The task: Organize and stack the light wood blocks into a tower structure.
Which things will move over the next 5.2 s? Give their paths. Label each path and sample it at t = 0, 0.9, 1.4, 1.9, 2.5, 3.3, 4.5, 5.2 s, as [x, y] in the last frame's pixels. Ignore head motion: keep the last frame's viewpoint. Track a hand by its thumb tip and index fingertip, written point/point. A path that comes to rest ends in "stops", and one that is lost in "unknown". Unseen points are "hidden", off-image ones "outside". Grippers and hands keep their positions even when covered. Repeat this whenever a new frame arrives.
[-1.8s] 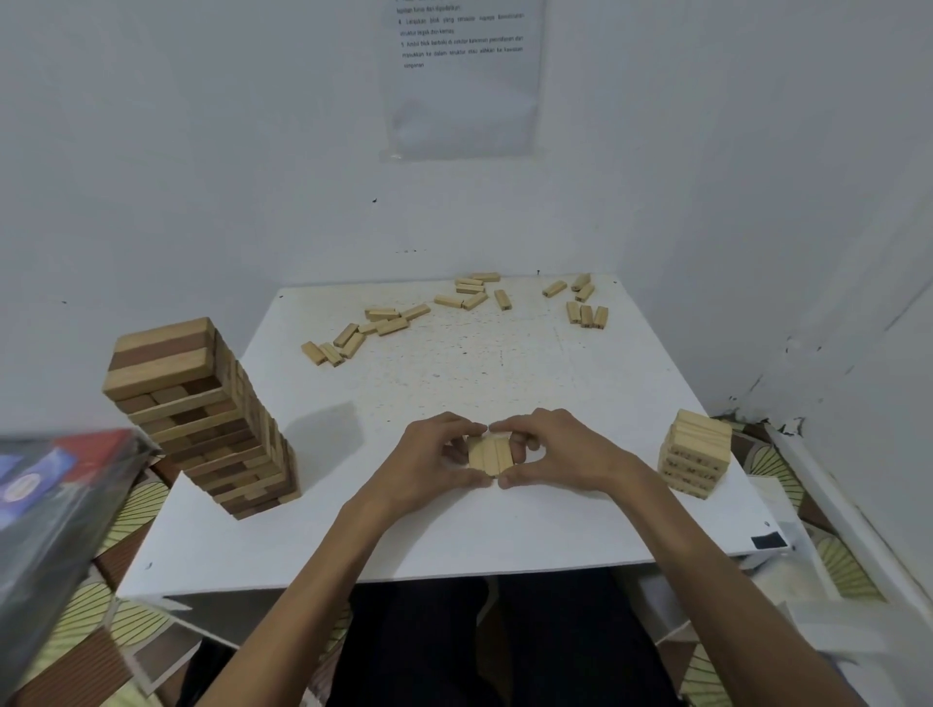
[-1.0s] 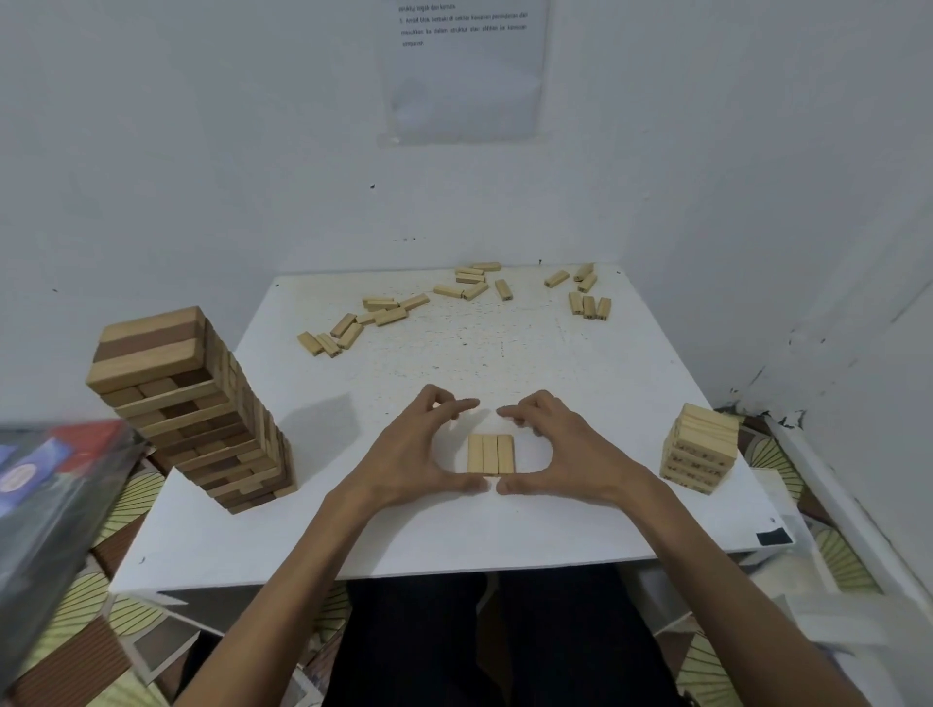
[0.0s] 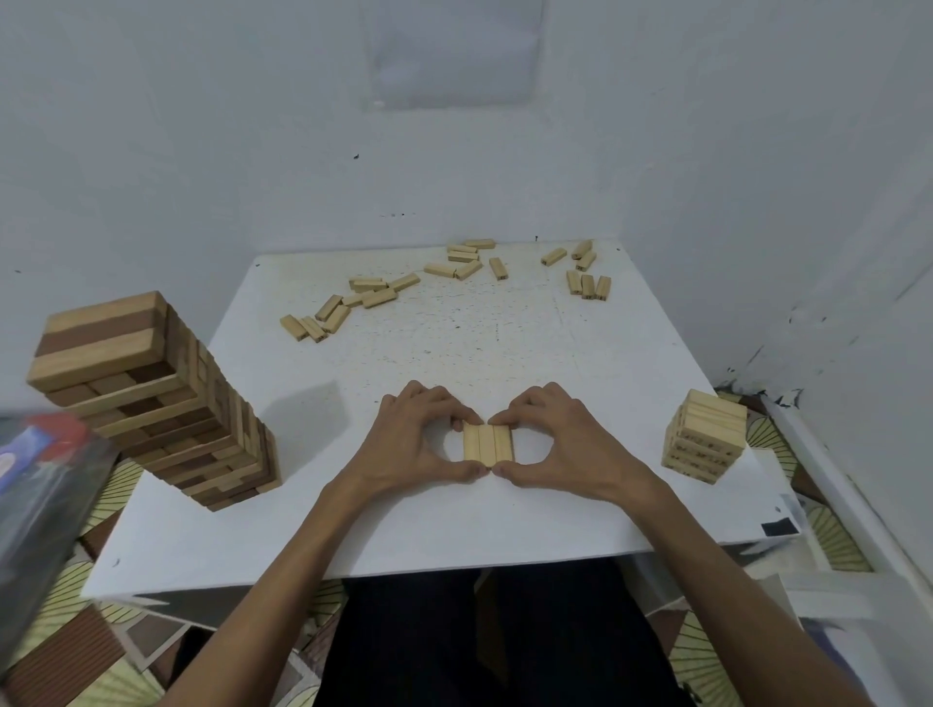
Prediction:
set of three light wood blocks: [487, 445] [692, 390] [725, 404] [723, 408] stops
left hand: [489, 469]/[481, 425] [685, 413]/[689, 364] [721, 424]/[725, 384] [708, 427]/[720, 386] [713, 426]/[724, 386] [708, 429]/[718, 389] [688, 428]/[699, 367] [445, 321]/[432, 300]
right hand: [495, 468]/[489, 419] [698, 427]/[697, 370] [730, 436]/[732, 387] [728, 434]/[732, 388] [730, 436]/[733, 389] [730, 435]/[735, 391] [730, 437]/[741, 378] [493, 327]/[513, 317]

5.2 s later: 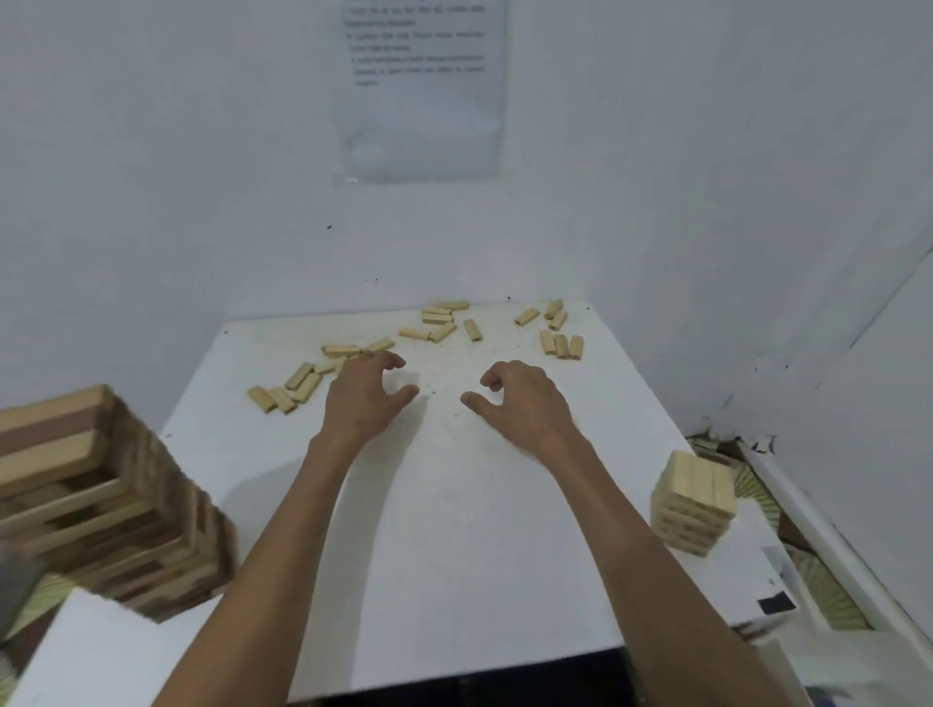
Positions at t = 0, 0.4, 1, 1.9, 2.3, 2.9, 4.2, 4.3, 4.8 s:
set of three light wood blocks: hidden hidden hidden [402, 443] [439, 506] [441, 510] [433, 491] stops
left hand: [416, 386]/[402, 365] [347, 363]/[339, 333] [349, 349]/[341, 340] [412, 437]/[389, 447] [456, 505]/[429, 502] [408, 506]/[412, 478] [416, 494]/[420, 482] [418, 500]/[420, 478] [433, 510]/[415, 470]
right hand: [465, 393]/[485, 381] [393, 358]/[387, 328] [399, 363]/[395, 354] [448, 441]/[438, 434] [480, 516]/[461, 465] [470, 518]/[451, 485] [468, 506]/[438, 456] [466, 506]/[439, 449] [439, 507]/[430, 452]

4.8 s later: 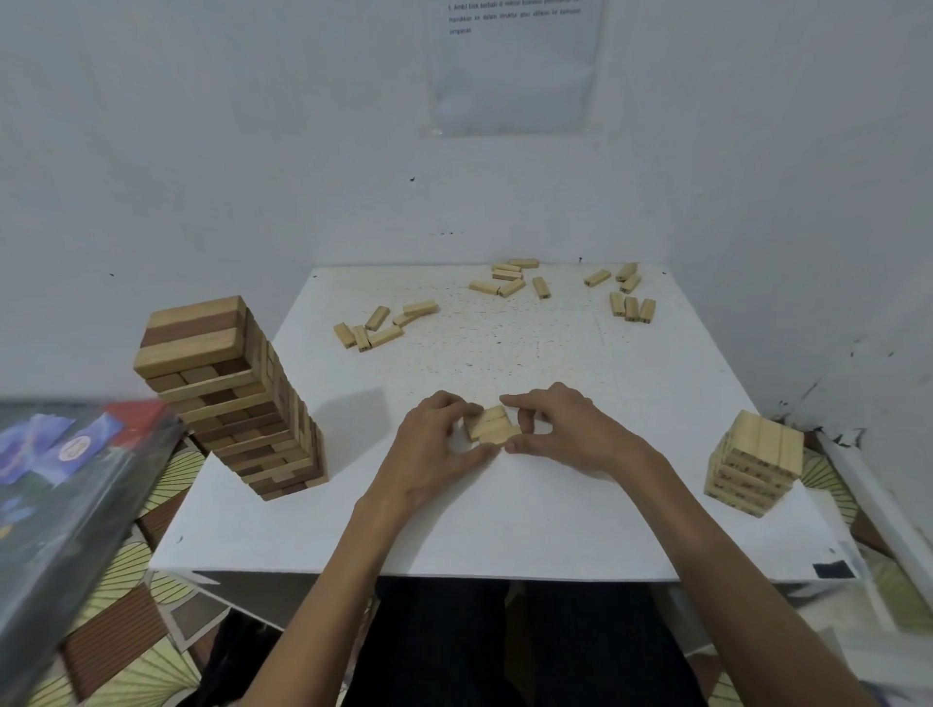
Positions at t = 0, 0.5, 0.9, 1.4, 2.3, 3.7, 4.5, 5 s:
set of three light wood blocks: [493, 427] [504, 468] [500, 470] [503, 470] [508, 467] [789, 426] [770, 436] [769, 438]
left hand: [497, 446]/[483, 409] [493, 492]/[494, 448] [497, 494]/[494, 435] [498, 490]/[492, 451] [495, 492]/[490, 450] [759, 432]/[767, 394] [739, 440]/[743, 403] [732, 446]/[740, 404]
right hand: [503, 444]/[497, 395] [514, 490]/[512, 452] [510, 491]/[512, 453] [518, 493]/[512, 444] [528, 495]/[523, 456] [800, 458]/[812, 412] [787, 465]/[797, 422] [784, 466]/[798, 420]

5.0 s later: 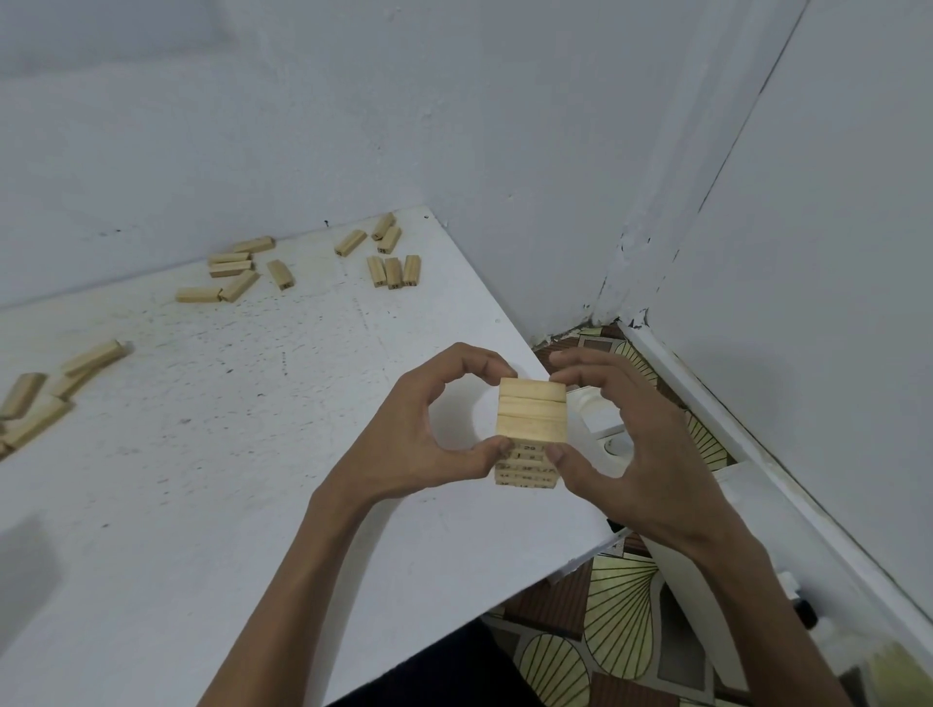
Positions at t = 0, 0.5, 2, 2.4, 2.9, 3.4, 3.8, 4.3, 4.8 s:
set of three light wood blocks: hidden hidden hidden [237, 323] [231, 505] [253, 539] [252, 553] [256, 544] [259, 549]
left hand: [500, 433]/[499, 376] [494, 433]/[493, 363] [234, 286]/[226, 277] [224, 333]/[217, 334] [216, 514]/[216, 489] [277, 576]/[257, 541] [242, 596]/[254, 514] [252, 578]/[253, 502] [261, 580]/[255, 511]
right hand: [549, 444]/[556, 378] [546, 453]/[566, 359] [267, 277]/[295, 270] [279, 320]/[299, 322] [285, 507]/[282, 492] [288, 519]/[254, 480] [291, 575]/[271, 492] [259, 590]/[258, 508] [266, 588]/[262, 510]

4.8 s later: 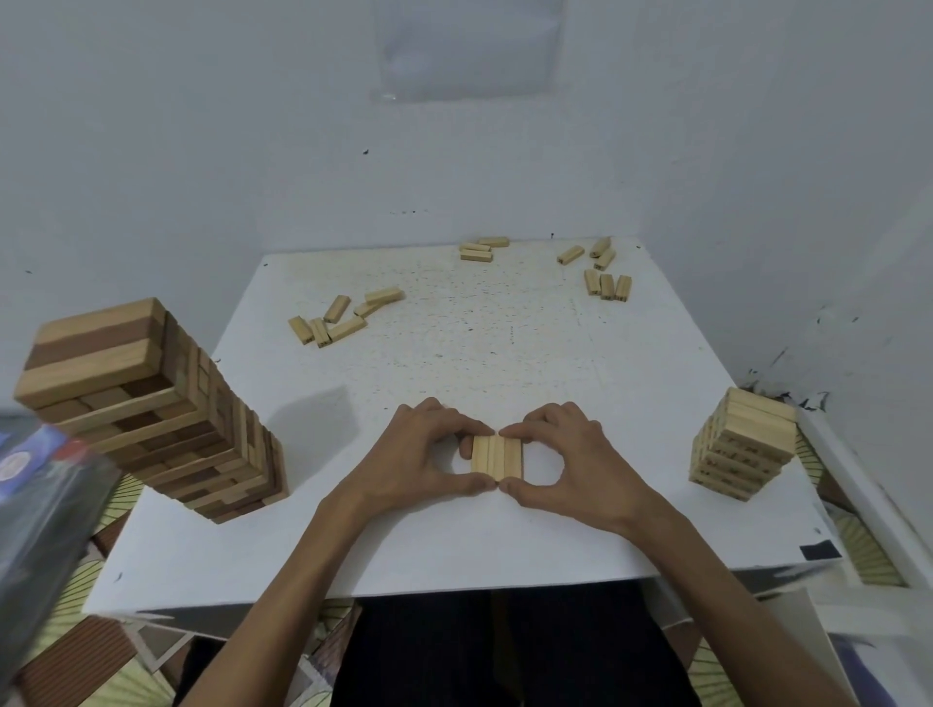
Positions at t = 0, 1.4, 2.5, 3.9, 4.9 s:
set of three light wood blocks: [497, 458] [579, 427] [735, 416] [735, 418] hidden
left hand: [496, 479]/[496, 431] [589, 466]/[588, 406] [769, 430]/[768, 385] [770, 429]/[768, 384] [634, 363]/[623, 340]
right hand: [504, 484]/[499, 432] [599, 475]/[598, 410] [778, 442]/[778, 392] [775, 443]/[774, 392] [722, 348]/[727, 325]

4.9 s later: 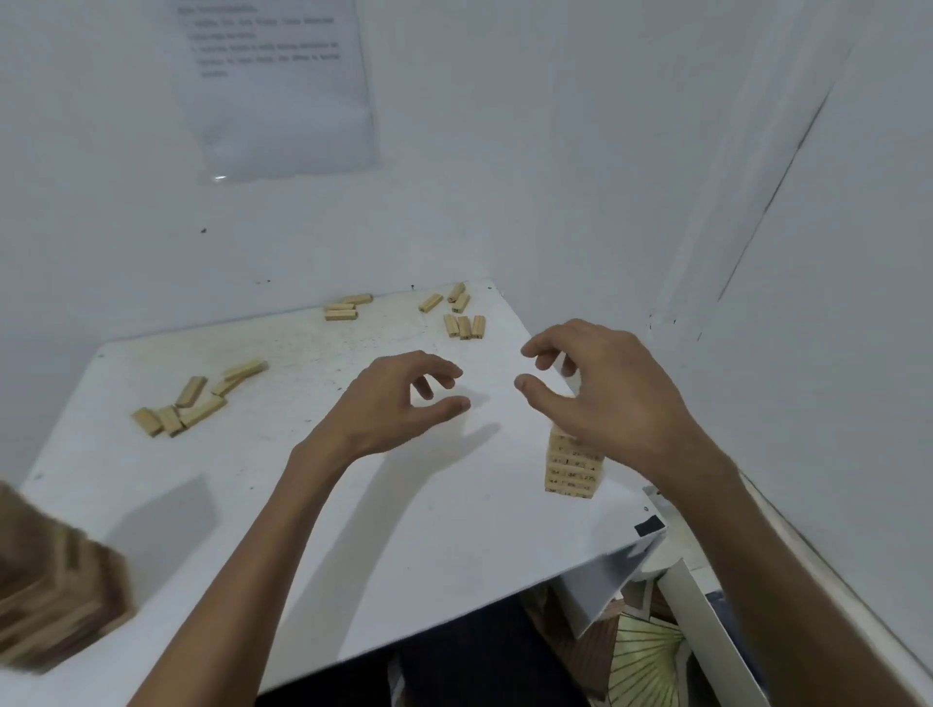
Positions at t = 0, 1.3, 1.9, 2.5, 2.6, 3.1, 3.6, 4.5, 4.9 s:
set of three light wood blocks: hidden [179, 422] [316, 483] [352, 530] [354, 530] [362, 546] [364, 542] [363, 553] [363, 555]
left hand: [467, 398]/[460, 377] [190, 434]/[184, 433] [320, 490]/[293, 464] [349, 553]/[340, 522] [346, 550]/[344, 525] [376, 595]/[349, 522] [371, 575]/[344, 530] [368, 578]/[353, 525] [351, 587]/[356, 533]
right hand: [521, 375]/[526, 354] [238, 408]/[238, 401] [375, 477]/[366, 465] [402, 526]/[390, 505] [398, 522]/[384, 501] [393, 532]/[372, 507] [384, 543]/[348, 501] [369, 583]/[376, 532] [380, 575]/[369, 530]

